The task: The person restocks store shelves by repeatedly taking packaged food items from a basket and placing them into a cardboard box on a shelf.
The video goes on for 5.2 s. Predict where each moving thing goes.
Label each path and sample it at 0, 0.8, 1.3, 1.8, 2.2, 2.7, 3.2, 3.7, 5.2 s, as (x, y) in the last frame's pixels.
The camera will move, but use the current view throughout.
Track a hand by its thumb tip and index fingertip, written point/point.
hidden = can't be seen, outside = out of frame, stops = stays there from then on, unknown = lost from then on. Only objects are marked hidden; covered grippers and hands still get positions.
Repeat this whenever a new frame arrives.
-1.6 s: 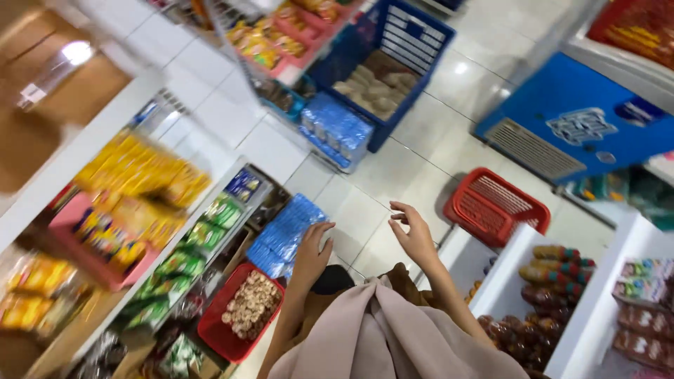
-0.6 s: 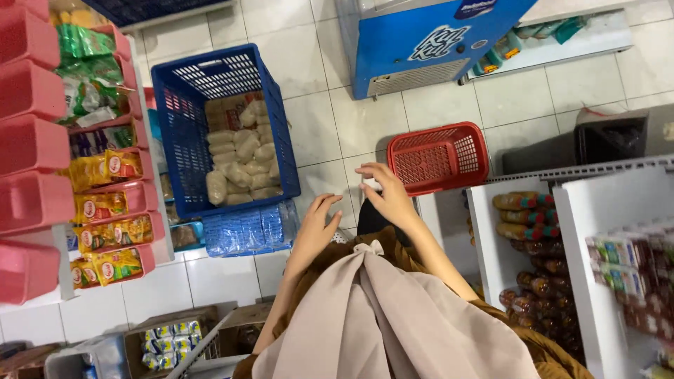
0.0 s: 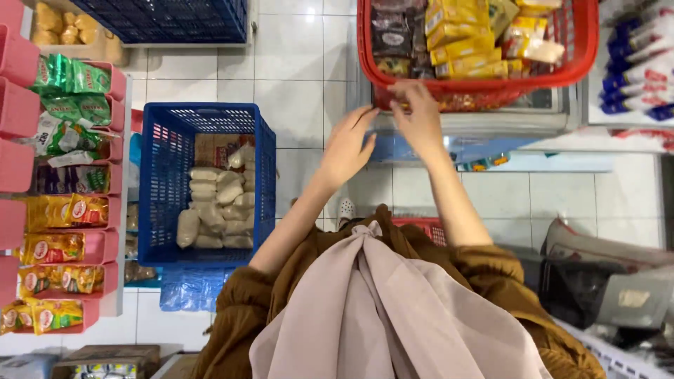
dark brown chocolate sprinkles packet: (392, 38) (437, 122) outside outside outside outside outside outside outside
left hand: (372, 137)/(374, 110) (386, 180)/(390, 145) outside/(281, 355) outside outside outside outside outside outside
right hand: (394, 105)/(392, 88) (443, 129)/(447, 102) outside outside outside outside outside outside outside

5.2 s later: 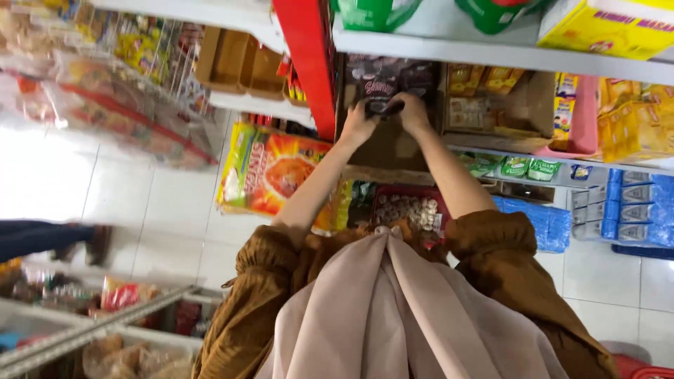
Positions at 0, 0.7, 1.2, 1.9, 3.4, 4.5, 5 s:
dark brown chocolate sprinkles packet: (379, 93) (425, 113) hidden hidden hidden hidden hidden
left hand: (377, 115)/(367, 95) (389, 174)/(395, 164) (470, 344)/(484, 338) outside outside outside outside
right hand: (393, 115)/(387, 105) (426, 203)/(433, 184) (489, 368)/(504, 363) outside outside outside outside

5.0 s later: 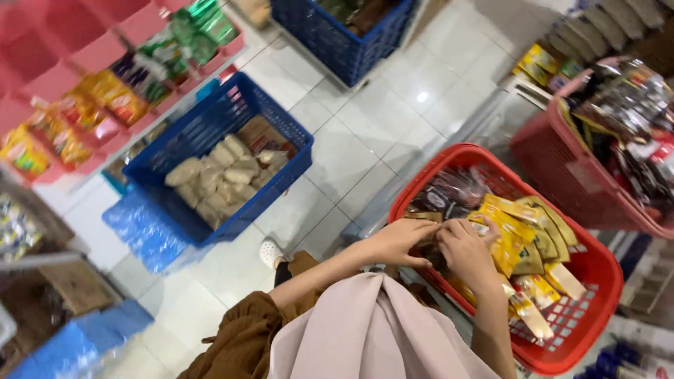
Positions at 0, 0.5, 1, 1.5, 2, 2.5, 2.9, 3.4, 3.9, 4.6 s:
dark brown chocolate sprinkles packet: (430, 248) (240, 291) (87, 292) (18, 328) (28, 355) outside outside outside outside outside
left hand: (428, 265)/(439, 223) (263, 295)/(256, 264) (82, 314)/(101, 295) (39, 337)/(60, 310) (54, 365)/(60, 338) outside outside outside outside outside
right hand: (443, 241)/(440, 238) (238, 293)/(231, 292) (56, 365)/(28, 356) (43, 369)/outside outside outside outside outside outside outside

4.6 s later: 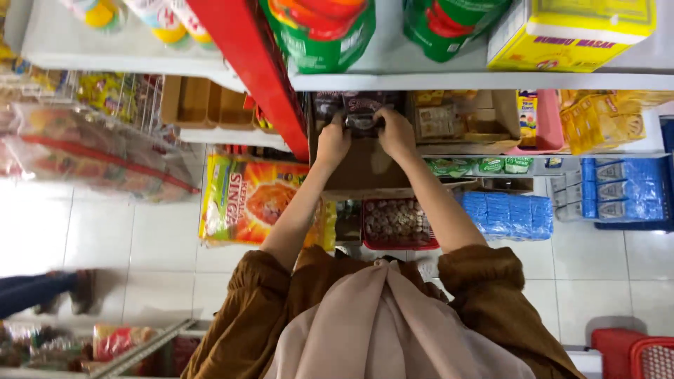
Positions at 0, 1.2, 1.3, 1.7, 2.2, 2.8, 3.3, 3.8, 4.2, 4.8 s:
left hand: (349, 131)/(344, 111) (529, 340)/(546, 333) (558, 374)/(582, 368) outside outside outside outside outside outside outside
right hand: (382, 131)/(378, 119) (564, 377)/(578, 373) outside outside outside outside outside outside outside outside

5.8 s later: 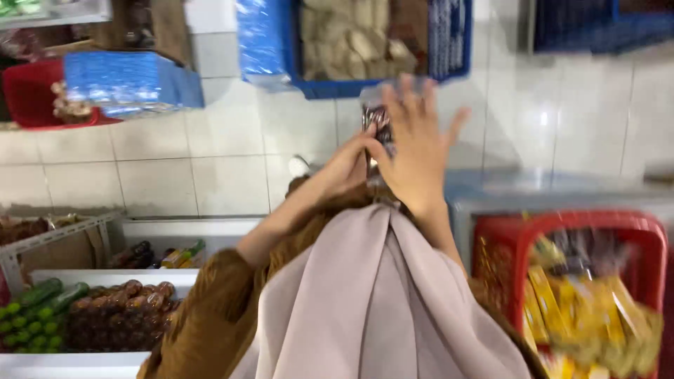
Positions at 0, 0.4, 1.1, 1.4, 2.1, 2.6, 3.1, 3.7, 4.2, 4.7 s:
dark brown chocolate sprinkles packet: (381, 132) (243, 131) (148, 202) (54, 167) outside outside outside outside hidden hidden
left hand: (371, 127)/(399, 137) (246, 132)/(271, 115) (156, 214)/(167, 186) (111, 176)/(125, 160) outside outside outside outside outside (155, 210)/(174, 209)
right hand: (366, 145)/(392, 97) (247, 169)/(234, 120) (156, 188)/(124, 158) (101, 175)/(64, 154) outside outside outside outside (21, 46)/(25, 28) (164, 236)/(175, 232)

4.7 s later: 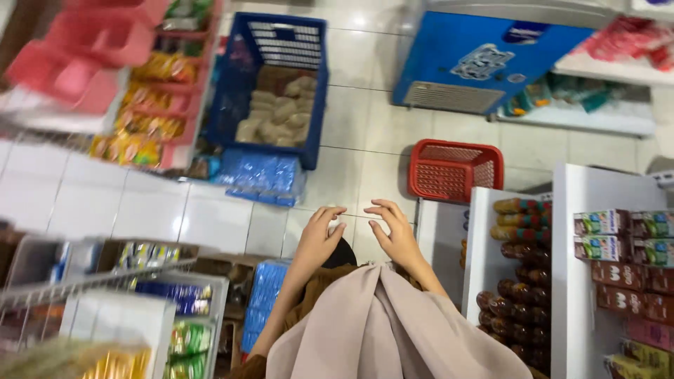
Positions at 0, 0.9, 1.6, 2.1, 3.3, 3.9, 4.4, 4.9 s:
dark brown chocolate sprinkles packet: hidden hidden outside outside (438, 83) (395, 127) (397, 169) (423, 271)
left hand: (344, 224)/(344, 208) (416, 46)/(421, 36) outside outside (410, 126)/(410, 96) (391, 137)/(384, 122) (377, 185)/(378, 163) (422, 297)/(403, 275)
right hand: (370, 220)/(366, 208) (446, 42)/(446, 31) outside outside (462, 78)/(441, 49) (425, 124)/(407, 106) (405, 172)/(374, 173) (416, 269)/(392, 285)

